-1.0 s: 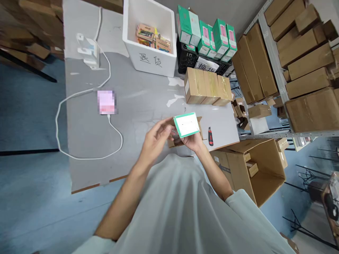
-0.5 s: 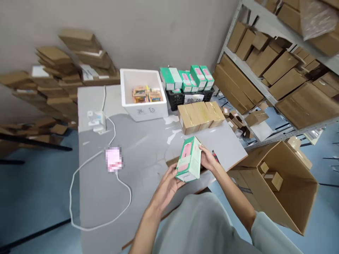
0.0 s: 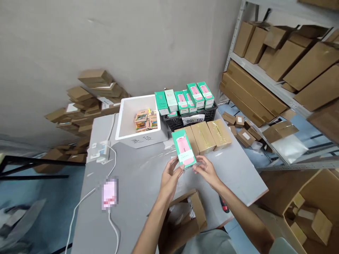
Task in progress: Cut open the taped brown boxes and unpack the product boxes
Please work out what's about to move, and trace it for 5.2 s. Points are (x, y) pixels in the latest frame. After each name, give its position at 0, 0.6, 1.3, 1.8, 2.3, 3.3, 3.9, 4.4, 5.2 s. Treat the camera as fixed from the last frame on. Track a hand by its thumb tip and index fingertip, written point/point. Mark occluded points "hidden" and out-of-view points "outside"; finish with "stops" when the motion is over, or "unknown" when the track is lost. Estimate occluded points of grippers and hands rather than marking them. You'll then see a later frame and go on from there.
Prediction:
green and pink product box: (184, 148) (189, 97) (189, 100) stops
open brown box with packing paper: (183, 220) (183, 220) (184, 213) outside outside outside outside outside hidden
left hand: (183, 164)/(179, 157) (187, 107)/(186, 105) unknown
right hand: (192, 167)/(195, 159) (190, 107)/(192, 105) (205, 208)/(205, 202) outside outside outside outside unknown

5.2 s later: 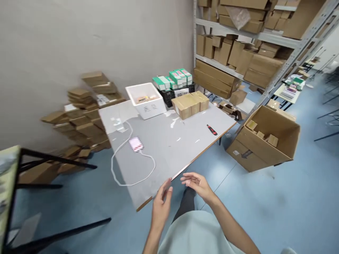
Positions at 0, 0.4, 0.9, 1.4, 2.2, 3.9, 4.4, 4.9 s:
taped brown box: (201, 101) (201, 101) (201, 101) (197, 97) (212, 102) (184, 142) (185, 136) (183, 136)
left hand: (171, 185)/(171, 179) (188, 136)/(187, 136) (195, 108)/(194, 110) (204, 103)/(203, 104) (202, 114)/(201, 111) (169, 151)/(176, 152) (177, 143)/(175, 144) (173, 144)/(174, 146)
right hand: (185, 181)/(182, 175) (207, 131)/(206, 131) (204, 103)/(204, 102) (198, 103)/(201, 99) (218, 104)/(220, 101) (198, 140)/(196, 136) (191, 125)/(193, 131) unknown

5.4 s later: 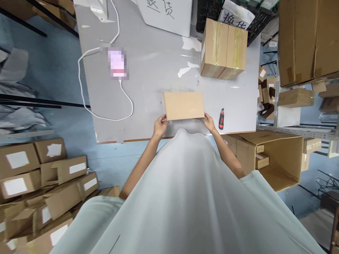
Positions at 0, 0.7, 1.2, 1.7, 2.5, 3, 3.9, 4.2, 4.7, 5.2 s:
taped brown box: (184, 106) (183, 113) (184, 113) (185, 110) (187, 109) (187, 108) (186, 111) stops
left hand: (169, 121)/(168, 116) (165, 113)/(165, 112) (163, 119)/(162, 116) (175, 121)/(171, 115) (165, 113)/(167, 113) (172, 122)/(173, 119) unknown
right hand: (201, 116)/(200, 112) (201, 111)/(201, 117) (206, 116)/(205, 114) (196, 122)/(198, 116) (208, 112)/(204, 114) (201, 119)/(200, 116) (207, 109)/(203, 111) (206, 115)/(205, 114) (198, 119)/(199, 114) unknown

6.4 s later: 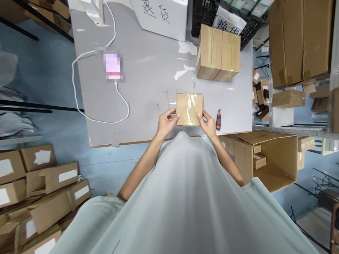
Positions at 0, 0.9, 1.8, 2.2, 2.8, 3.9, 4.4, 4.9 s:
taped brown box: (189, 109) (198, 113) (178, 115) (185, 114) (188, 111) (197, 111) (181, 115) (181, 106)
left hand: (181, 114)/(179, 109) (181, 111)/(181, 115) (161, 119)/(160, 116) (165, 114)/(166, 118) (178, 114)/(177, 113) (181, 107)/(181, 110) (161, 111)/(161, 113) (160, 108)/(160, 107)
right hand: (197, 114)/(198, 110) (213, 114)/(215, 108) (193, 113)/(194, 108) (203, 114)/(203, 110) (194, 117)/(198, 107) (209, 110)/(210, 105) (196, 109)/(195, 112) (199, 109)/(197, 107)

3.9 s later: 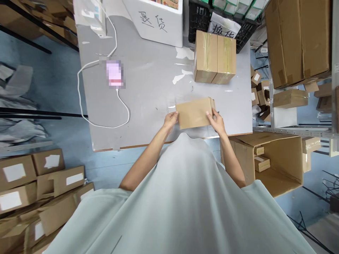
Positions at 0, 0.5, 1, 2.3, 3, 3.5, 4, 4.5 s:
taped brown box: (195, 114) (179, 119) (178, 110) (181, 117) (178, 116) stops
taped brown box: (206, 56) (206, 56) (206, 56) (206, 56) (206, 56) (217, 54) (220, 54) (218, 56)
taped brown box: (226, 60) (226, 60) (226, 60) (226, 60) (226, 60) (237, 57) (240, 57) (238, 58)
left hand: (179, 111)/(179, 114) (159, 115)/(160, 117) (157, 112)/(158, 111) (168, 117)/(166, 108) (194, 71)/(186, 65) (213, 68)/(207, 59) (216, 71)/(211, 64) (184, 106)/(182, 105)
right hand: (205, 113)/(208, 108) (193, 112)/(193, 115) (195, 112)/(194, 110) (196, 123)/(199, 114) (221, 87)/(220, 84) (231, 82)/(229, 81) (230, 87)/(229, 85) (215, 101)/(214, 98)

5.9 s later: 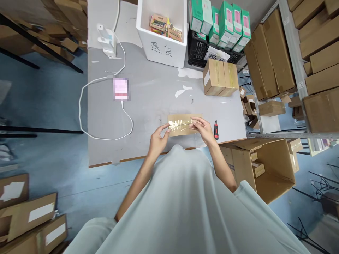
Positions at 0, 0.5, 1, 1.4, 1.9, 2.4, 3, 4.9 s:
red and black utility knife: (216, 131) (216, 131) (216, 131) (216, 130) (216, 129) (212, 128) (189, 126) (217, 118)
left hand: (169, 129)/(170, 125) (178, 125)/(178, 121) (181, 122)/(180, 120) (174, 121)/(172, 117) (164, 125)/(162, 120) (167, 127)/(166, 120) (172, 130)/(169, 119) (173, 129)/(169, 119)
right hand: (191, 121)/(189, 118) (198, 116)/(196, 109) (204, 109)/(199, 108) (207, 112)/(204, 112) (214, 127)/(215, 129) (211, 122)/(212, 122) (178, 123)/(185, 126) (206, 121)/(207, 122)

